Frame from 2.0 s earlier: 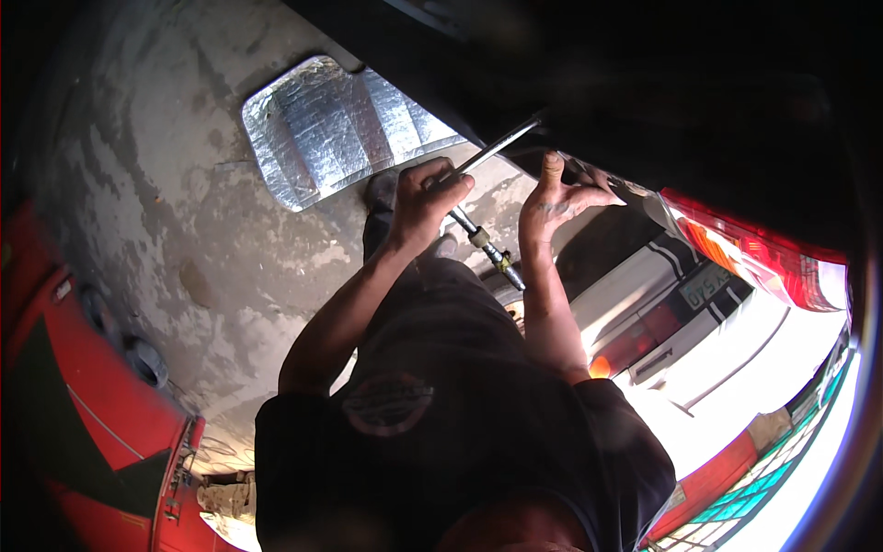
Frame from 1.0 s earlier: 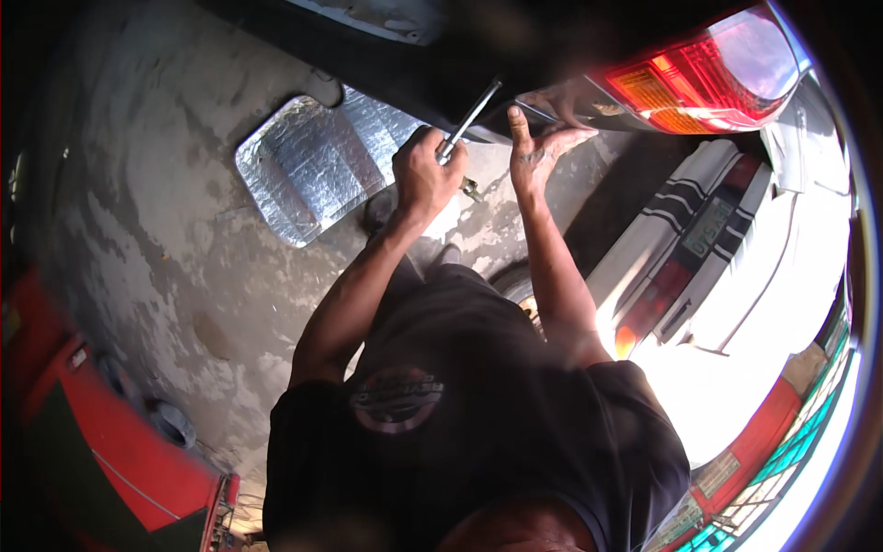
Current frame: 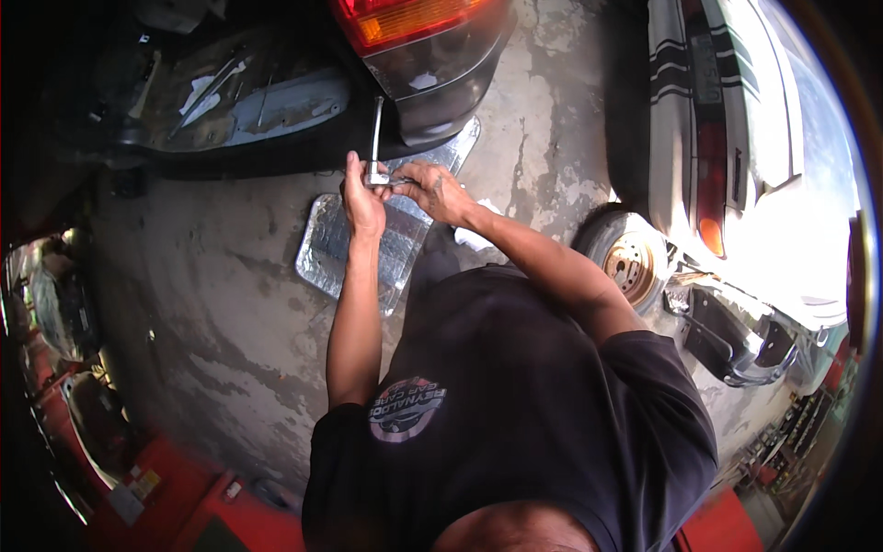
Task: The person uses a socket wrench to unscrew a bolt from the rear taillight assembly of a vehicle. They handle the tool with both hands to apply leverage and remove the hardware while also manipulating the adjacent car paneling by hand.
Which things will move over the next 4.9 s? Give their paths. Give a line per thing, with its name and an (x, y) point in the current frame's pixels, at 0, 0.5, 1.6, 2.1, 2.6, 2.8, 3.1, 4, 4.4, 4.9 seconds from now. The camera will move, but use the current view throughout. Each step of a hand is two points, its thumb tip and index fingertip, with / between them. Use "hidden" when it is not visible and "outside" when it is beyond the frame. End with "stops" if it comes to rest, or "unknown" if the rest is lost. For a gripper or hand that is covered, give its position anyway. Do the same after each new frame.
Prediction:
chrome socket wrench with long extension and yellow tape: (375, 172) (386, 172) (383, 179) (354, 204) (366, 202) (371, 196) (380, 188) (396, 191) (377, 199) (397, 193)
left hand: (355, 156)/(380, 168) (404, 176)/(389, 173) (373, 168)/(389, 183) (343, 192)/(360, 199) (353, 191)/(374, 194) (356, 186)/(378, 189) (363, 177)/(385, 184) (378, 180)/(401, 186) (360, 187)/(382, 192) (375, 188)/(403, 186)
right hand: (399, 190)/(398, 176) (410, 171)/(397, 165) (428, 134)/(423, 143) (537, 12)/(541, 5) (522, 5)/(522, 1) (513, 10)/(515, 4) (496, 69)/(506, 45) (497, 63)/(508, 50) (499, 72)/(510, 55) (496, 60)/(509, 44)

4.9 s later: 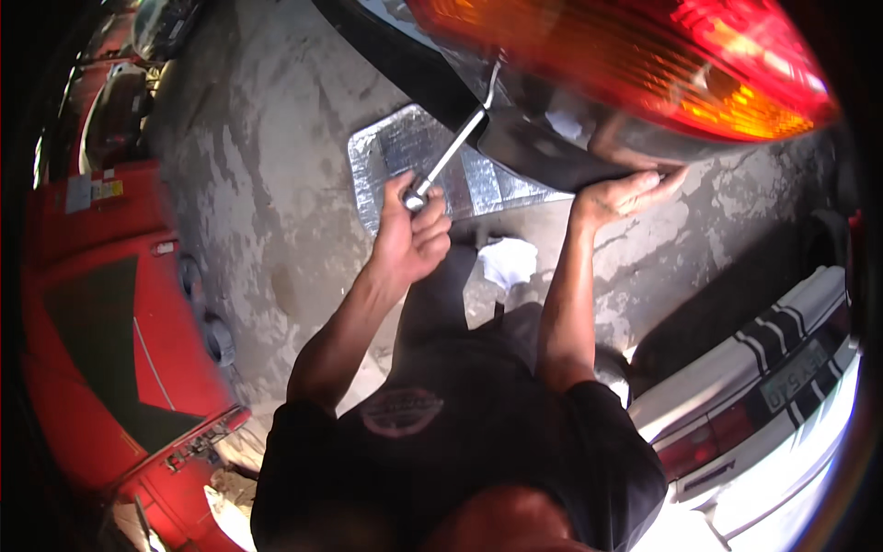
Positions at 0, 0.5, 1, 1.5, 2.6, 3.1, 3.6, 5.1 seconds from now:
chrome socket wrench with long extension and yellow tape: (418, 196) (422, 196) (410, 187) (435, 208) (415, 195) stops
left hand: (405, 171)/(429, 196) (412, 170)/(440, 198) (435, 187)/(429, 195) (428, 190)/(419, 184) (442, 196)/(433, 213) stops
right hand: (654, 176)/(686, 173) (661, 175)/(691, 173) (642, 171)/(661, 194) (649, 174)/(657, 187) (647, 178)/(669, 188) (652, 182)/(660, 194) (635, 176)/(653, 192) (635, 174)/(663, 193)

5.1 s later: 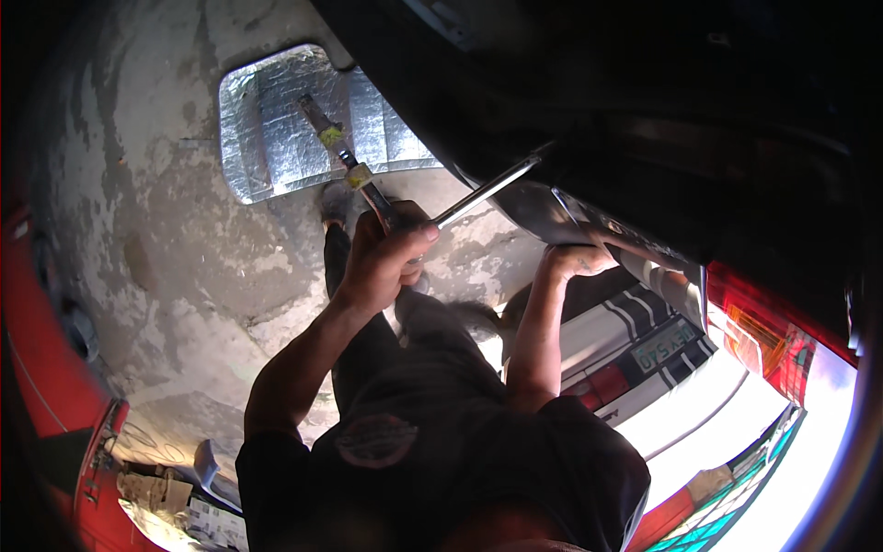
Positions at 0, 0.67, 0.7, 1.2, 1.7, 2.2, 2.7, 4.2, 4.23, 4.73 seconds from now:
chrome socket wrench with long extension and yellow tape: (386, 218) (397, 237) (399, 237) (395, 249) (390, 233) (406, 242) (391, 228) (409, 237) (408, 237) (389, 226)
left hand: (428, 227)/(419, 245) (432, 229)/(418, 226) (430, 227)/(414, 227) (421, 240)/(400, 243) (434, 234)/(422, 244) (421, 216)/(416, 246) (427, 227)/(413, 224) (422, 211)/(422, 242) (421, 209)/(423, 242) (432, 225)/(416, 231)
right hand: (586, 207)/(604, 228) (592, 213)/(591, 225) (592, 213)/(592, 225) (600, 226)/(603, 232) (590, 214)/(605, 227) (594, 217)/(603, 228) (595, 220)/(599, 228) (607, 239)/(609, 241) (608, 239)/(610, 241) (600, 233)/(606, 235)

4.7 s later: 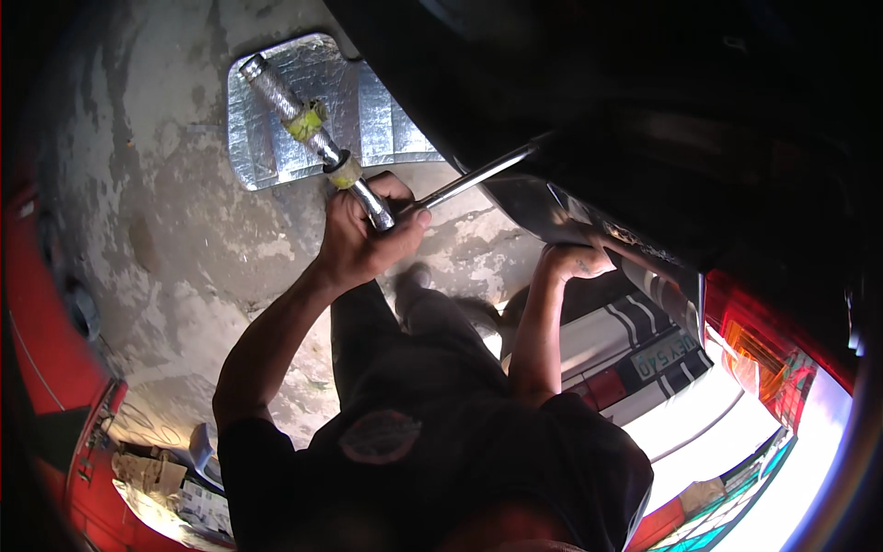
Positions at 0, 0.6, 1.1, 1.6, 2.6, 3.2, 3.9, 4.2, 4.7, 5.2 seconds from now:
chrome socket wrench with long extension and yellow tape: (379, 215) (393, 231) (372, 233) (382, 215) (374, 187) (381, 207) (403, 208) (346, 232) (298, 282) (257, 247)
left hand: (424, 217)/(408, 222) (420, 213)/(398, 213) (409, 231)/(390, 230) (427, 217)/(415, 226) (413, 195)/(405, 213) (424, 211)/(411, 217) (435, 204)/(408, 205) (380, 230)/(364, 238) (327, 271)/(316, 282) (289, 251)/(274, 255)
right hand: (602, 234)/(609, 237) (602, 227)/(613, 225) (610, 224)/(626, 224) (613, 239)/(619, 241) (607, 230)/(612, 245) (611, 229)/(620, 231) (631, 246)/(646, 237) (634, 248)/(652, 232) (575, 215)/(607, 236) (555, 175)/(595, 234)

